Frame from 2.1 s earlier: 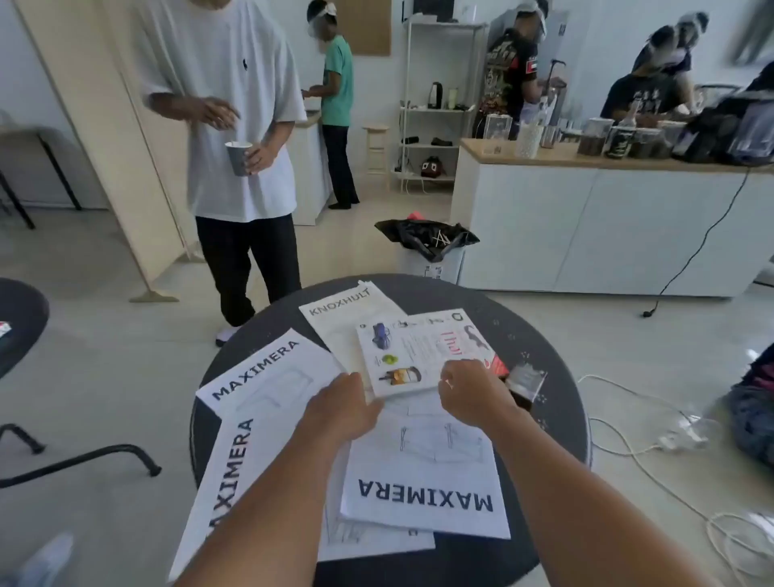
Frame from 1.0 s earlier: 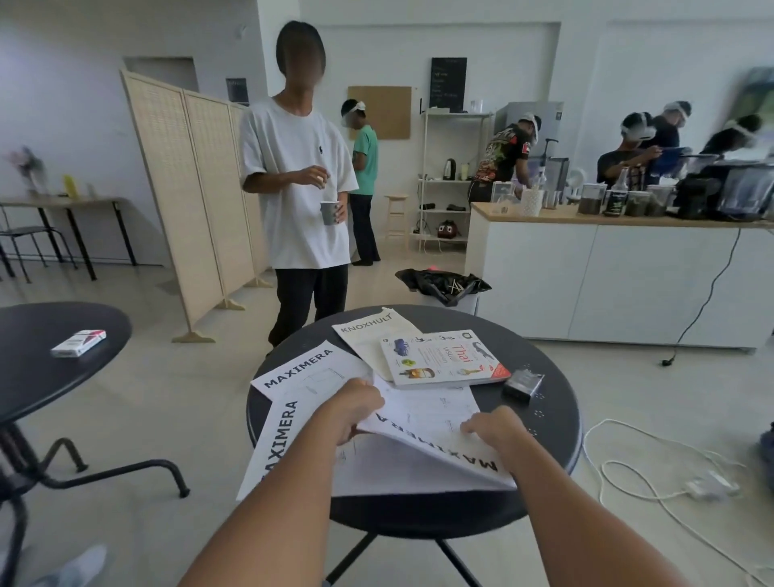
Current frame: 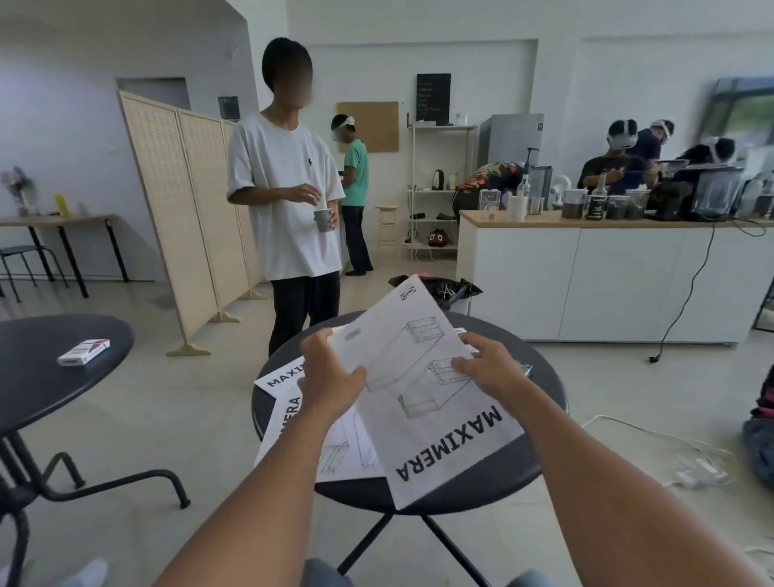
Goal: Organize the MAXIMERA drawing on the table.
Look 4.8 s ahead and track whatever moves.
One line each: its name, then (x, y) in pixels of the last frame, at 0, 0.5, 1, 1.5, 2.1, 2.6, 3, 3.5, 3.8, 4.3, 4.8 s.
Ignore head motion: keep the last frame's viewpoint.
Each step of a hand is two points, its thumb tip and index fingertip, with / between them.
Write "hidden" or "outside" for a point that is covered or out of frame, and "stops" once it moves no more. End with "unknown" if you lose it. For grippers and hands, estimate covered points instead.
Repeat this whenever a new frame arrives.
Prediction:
white MAXIMERA manual: (423, 390) (419, 369) (400, 332) (403, 329) (406, 356) (404, 354) (411, 344) (413, 337) (422, 335) (438, 320) hidden
white MAXIMERA manual: (285, 380) (285, 380) (285, 380) (285, 380) (331, 374) (339, 367) (338, 332) (308, 296) (369, 341) (387, 345) (401, 337)
left hand: (366, 367)/(336, 335) (386, 320)/(391, 327) (353, 338)/(363, 337) (350, 335)/(346, 334) (302, 378)/(279, 371) (326, 374)/(321, 372) (309, 330)/(308, 330) (293, 329)/(283, 317) (328, 329)/(334, 323) (360, 335)/(355, 326) (371, 329)/(370, 321)
right hand: (455, 362)/(446, 346) (422, 322)/(423, 322) (434, 330)/(464, 324) (432, 328)/(430, 321) (437, 348)/(431, 346) (435, 347)/(430, 345) (440, 350)/(435, 338) (442, 344)/(435, 335) (443, 341)/(435, 332) (442, 336)/(436, 329) (435, 322)/(428, 323)

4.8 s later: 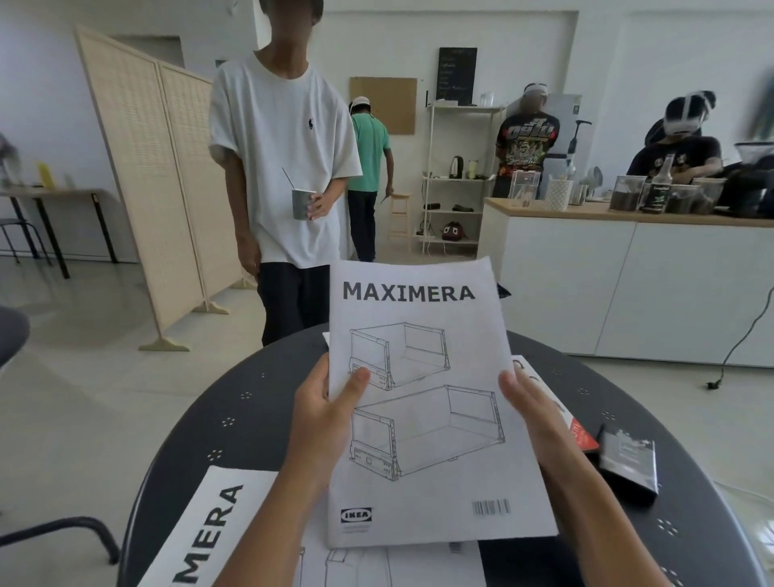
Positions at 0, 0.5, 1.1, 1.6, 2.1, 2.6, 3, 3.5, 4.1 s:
white MAXIMERA manual: (429, 402) (432, 380) (456, 369) (457, 392) (460, 409) (450, 407) (447, 412) (484, 390) hidden
white MAXIMERA manual: (314, 557) (314, 557) (314, 557) outside (310, 563) (285, 530) (234, 502) (258, 368) (445, 397)
left hand: (368, 368)/(366, 352) (376, 378)/(368, 364) (387, 348)/(390, 359) (318, 560)/(306, 449) (286, 519)/(204, 473) (274, 503)/(201, 484) (199, 496)/(144, 493) (186, 380)/(186, 363) (371, 378)/(357, 367)
right hand: (495, 365)/(473, 359) (478, 400)/(471, 384) (495, 387)/(487, 376) (493, 390)/(488, 380) (496, 404)/(493, 389) (488, 406)/(484, 390) (486, 408)/(482, 395) (509, 393)/(503, 379) (516, 375)/(485, 387)

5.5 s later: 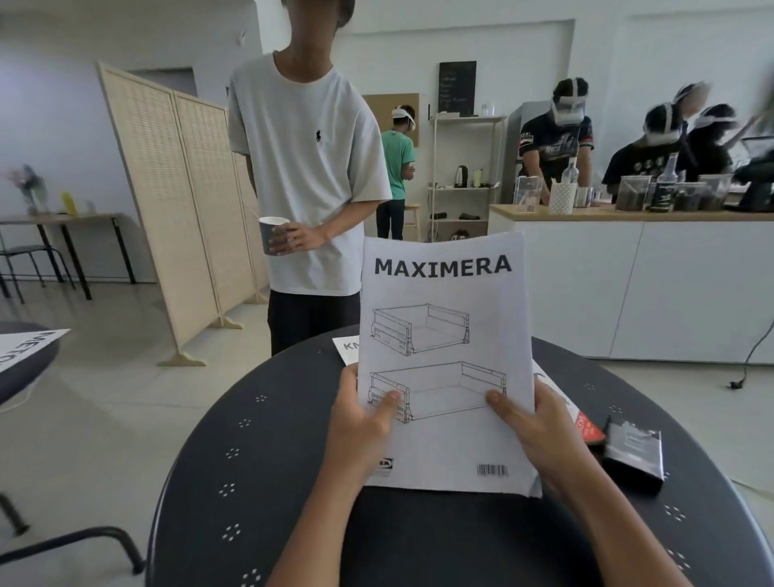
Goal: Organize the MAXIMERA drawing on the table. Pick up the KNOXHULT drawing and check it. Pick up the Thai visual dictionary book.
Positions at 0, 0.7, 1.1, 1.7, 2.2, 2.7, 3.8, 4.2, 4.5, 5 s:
white MAXIMERA manual: (445, 363) (467, 393) (465, 400) (467, 399) (529, 389) hidden hidden hidden hidden hidden
cream KNOXHULT manual: (348, 351) (377, 361) (386, 352) (361, 281) (440, 378) (449, 328) (415, 368) (350, 387) (346, 386) (321, 374)
Thai visual dictionary book: (568, 409) (568, 409) (568, 409) (568, 409) (568, 409) (568, 409) (568, 409) (494, 405) (485, 408) (480, 406)
left hand: (396, 392)/(385, 369) (387, 383)/(353, 378) (362, 380)/(380, 369) (305, 328)/(302, 317) (381, 382)/(386, 367) (398, 359)/(395, 324) (362, 375)/(367, 353) (298, 395)/(301, 377) (295, 399)/(299, 378) (277, 400)/(272, 374)
right hand: (489, 389)/(486, 383) (508, 400)/(505, 388) (505, 407)/(500, 395) (514, 398)/(502, 392) (531, 357)/(504, 377) (518, 363)/(510, 356) (502, 375)/(486, 377) (496, 413)/(516, 394) (487, 406)/(497, 387) (456, 418)/(515, 400)

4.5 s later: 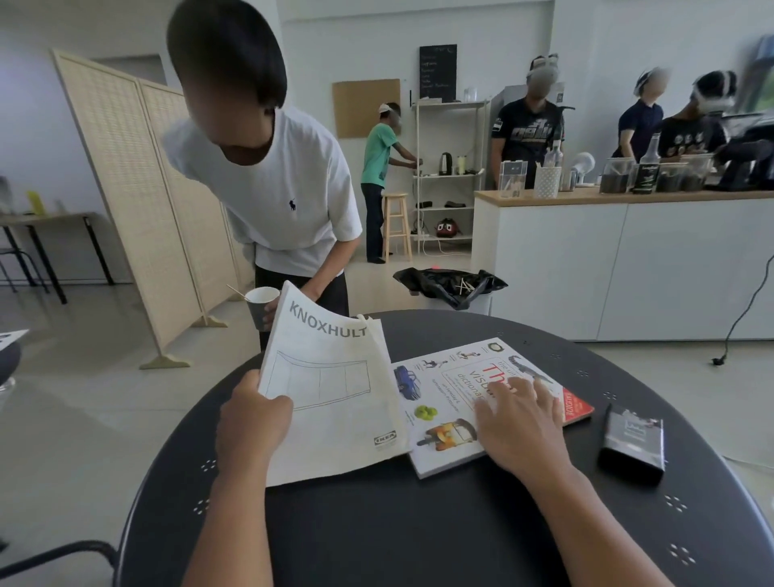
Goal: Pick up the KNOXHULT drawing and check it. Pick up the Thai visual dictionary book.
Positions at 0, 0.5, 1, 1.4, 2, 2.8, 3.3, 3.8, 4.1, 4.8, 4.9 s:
cream KNOXHULT manual: (329, 387) (302, 375) (311, 373) (319, 376) (318, 375) (316, 375) (320, 378) (309, 308) (383, 243) (419, 220) (420, 216)
Thai visual dictionary book: (478, 403) (470, 403) (459, 399) (446, 396) (461, 391) (475, 354) (431, 325) (381, 395) (405, 380) (405, 354) (406, 348)
left hand: (274, 404)/(279, 381) (254, 406)/(249, 378) (259, 406)/(261, 384) (265, 402)/(266, 380) (259, 400)/(263, 374) (263, 403)/(266, 379) (288, 391)/(296, 370) (339, 367)/(330, 361) (360, 352)/(350, 324) (356, 344)/(343, 328) (357, 341)/(343, 322)
right hand: (479, 400)/(489, 379) (447, 416)/(508, 392) (462, 410)/(540, 375) (473, 401)/(521, 412) (466, 410)/(549, 387) (525, 355)/(530, 340) (497, 347)/(494, 326) (446, 389)/(437, 377) (460, 371)/(462, 363) (465, 366)/(475, 340) (467, 364)/(479, 336)

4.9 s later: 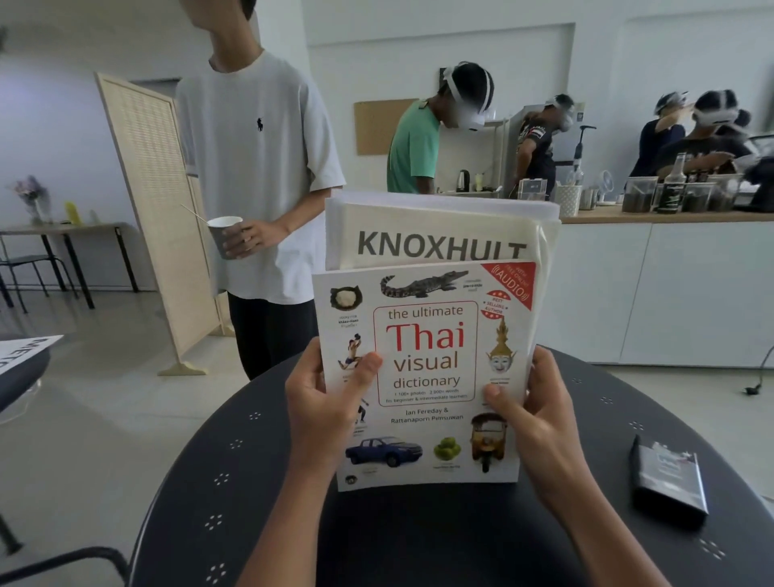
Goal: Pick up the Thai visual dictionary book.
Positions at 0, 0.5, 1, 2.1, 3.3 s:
cream KNOXHULT manual: (441, 237) (421, 244) (412, 319) hidden hidden
Thai visual dictionary book: (426, 373) (427, 370) (423, 405) (354, 415) (359, 417)
small black and silver pack: (669, 481) (669, 481) (669, 481) (669, 481) (479, 432)
left hand: (374, 362)/(361, 342) (383, 394)/(382, 367) (376, 417)/(371, 402) (306, 411)/(288, 417) (383, 495)/(365, 410)
right hand: (486, 388)/(499, 360) (481, 401)/(478, 378) (470, 413)/(465, 415) (411, 422)/(407, 418) (482, 448)/(480, 431)

